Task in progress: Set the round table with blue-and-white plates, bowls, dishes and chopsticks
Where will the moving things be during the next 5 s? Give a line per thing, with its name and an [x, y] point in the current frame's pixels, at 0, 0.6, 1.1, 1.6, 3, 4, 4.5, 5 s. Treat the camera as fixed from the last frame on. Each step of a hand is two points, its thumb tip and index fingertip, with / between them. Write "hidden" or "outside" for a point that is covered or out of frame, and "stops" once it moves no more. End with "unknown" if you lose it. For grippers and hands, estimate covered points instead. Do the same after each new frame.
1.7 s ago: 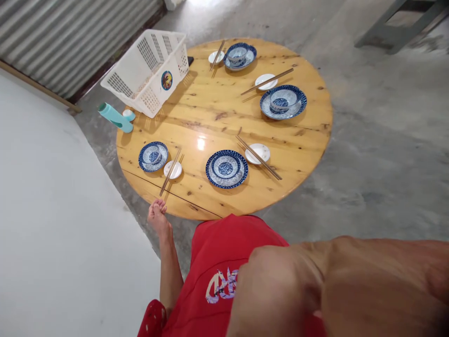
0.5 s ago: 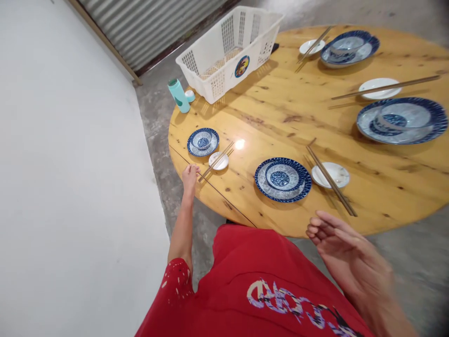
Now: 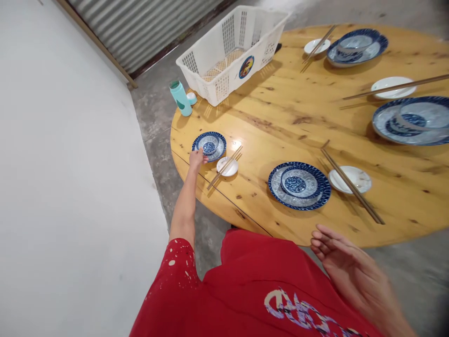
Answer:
blue-and-white bowl: [208, 145] [208, 143] [278, 160] [298, 176] [298, 180] [372, 233] [366, 233] [371, 232]
blue-and-white bowl: [299, 183] [299, 183] [299, 183] [299, 183] [293, 185] [356, 224] [355, 224] [361, 224]
blue-and-white plate: [210, 148] [210, 148] [210, 148] [210, 148] [207, 146] [255, 143] [293, 178] [292, 179]
left hand: [201, 147]/[205, 153] [203, 147]/[206, 147] [260, 161]/[263, 167] [282, 172]/[281, 166] [197, 153]/[199, 158] [233, 150]/[230, 157] [269, 173]/[266, 180] [269, 174]/[267, 182]
right hand: [328, 236]/[320, 227] [304, 229]/[299, 223] [315, 200]/[312, 197] [316, 184]/[316, 182] [301, 190]/[304, 190] [357, 239]/[355, 244] [359, 239]/[355, 244] [363, 240]/[356, 244]

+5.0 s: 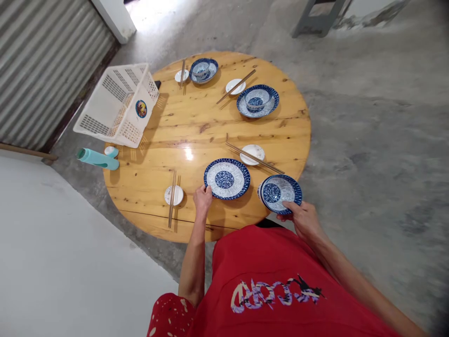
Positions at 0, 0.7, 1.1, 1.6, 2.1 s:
blue-and-white bowl: [281, 194] [276, 195] [274, 198] [273, 200] [276, 203]
blue-and-white bowl: [272, 194] [270, 196] [267, 201] [267, 205] [273, 211]
left hand: [208, 187]/[211, 193] [211, 185]/[210, 195] [216, 185]/[214, 185] [217, 184]/[219, 185] [222, 184]/[221, 191]
right hand: [281, 203]/[282, 206] [278, 203]/[279, 208] [275, 206]/[277, 211] [275, 207]/[278, 212] [280, 212]/[281, 218]

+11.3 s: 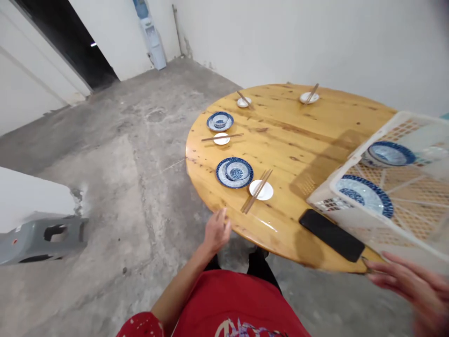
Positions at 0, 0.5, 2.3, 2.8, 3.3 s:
blue-and-white bowl: [220, 120] [220, 120] hidden [242, 154] [242, 167]
left hand: [228, 221]/[230, 210] [191, 222]/[193, 217] unknown
right hand: [365, 255]/[357, 252] [249, 222]/[252, 223] [223, 172]/[224, 179] [227, 177]/[228, 184] [225, 183]/[226, 189]

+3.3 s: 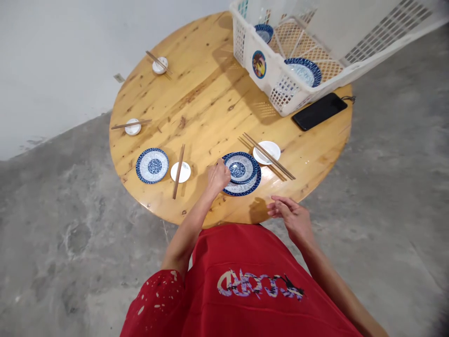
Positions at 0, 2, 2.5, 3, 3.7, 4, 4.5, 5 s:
blue-and-white bowl: [239, 168] hidden [298, 208] [312, 213] [309, 209] [310, 210] [305, 209] [322, 206]
blue-and-white bowl: [242, 175] hidden [287, 205] [299, 210] [297, 206] [298, 207] [297, 207] hidden
blue-and-white plate: [152, 166] [155, 167] [201, 162] [217, 167] [237, 174] [237, 174] [237, 172] [229, 180]
left hand: [225, 168]/[224, 163] [146, 181]/[147, 183] [182, 174]/[182, 182] unknown

